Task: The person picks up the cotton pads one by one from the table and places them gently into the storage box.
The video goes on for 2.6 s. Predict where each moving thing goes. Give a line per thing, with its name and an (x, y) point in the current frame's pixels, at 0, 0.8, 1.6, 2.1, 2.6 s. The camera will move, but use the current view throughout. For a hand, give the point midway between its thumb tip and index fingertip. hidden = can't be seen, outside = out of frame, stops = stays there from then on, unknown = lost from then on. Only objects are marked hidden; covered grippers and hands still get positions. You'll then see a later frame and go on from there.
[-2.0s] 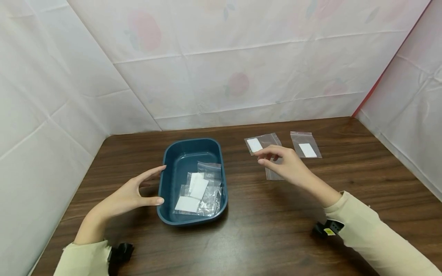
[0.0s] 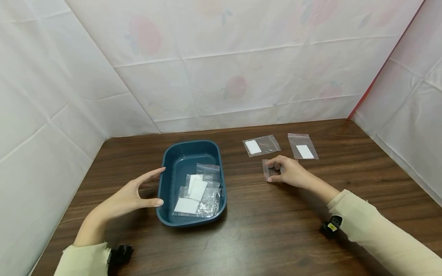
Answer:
right hand: (261, 173) (260, 174) (260, 171) (261, 164) (265, 156)

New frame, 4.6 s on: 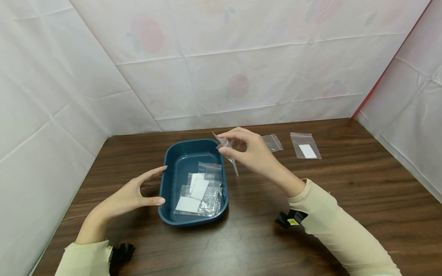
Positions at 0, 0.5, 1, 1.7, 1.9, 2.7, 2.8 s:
clear zip bag with white cotton pad: (228, 153) (209, 157) (202, 163) (193, 164) (189, 169) stops
right hand: (213, 144) (193, 148) (184, 156) (182, 161) (182, 161) (198, 153) unknown

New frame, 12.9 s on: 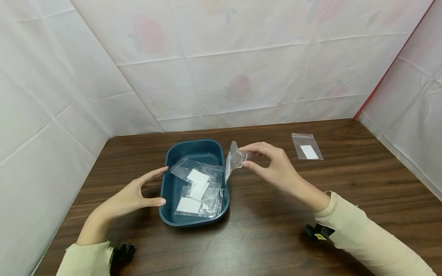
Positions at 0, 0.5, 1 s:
clear zip bag with white cotton pad: (233, 160) (216, 172) (198, 178)
right hand: (236, 159) (216, 168) (198, 175)

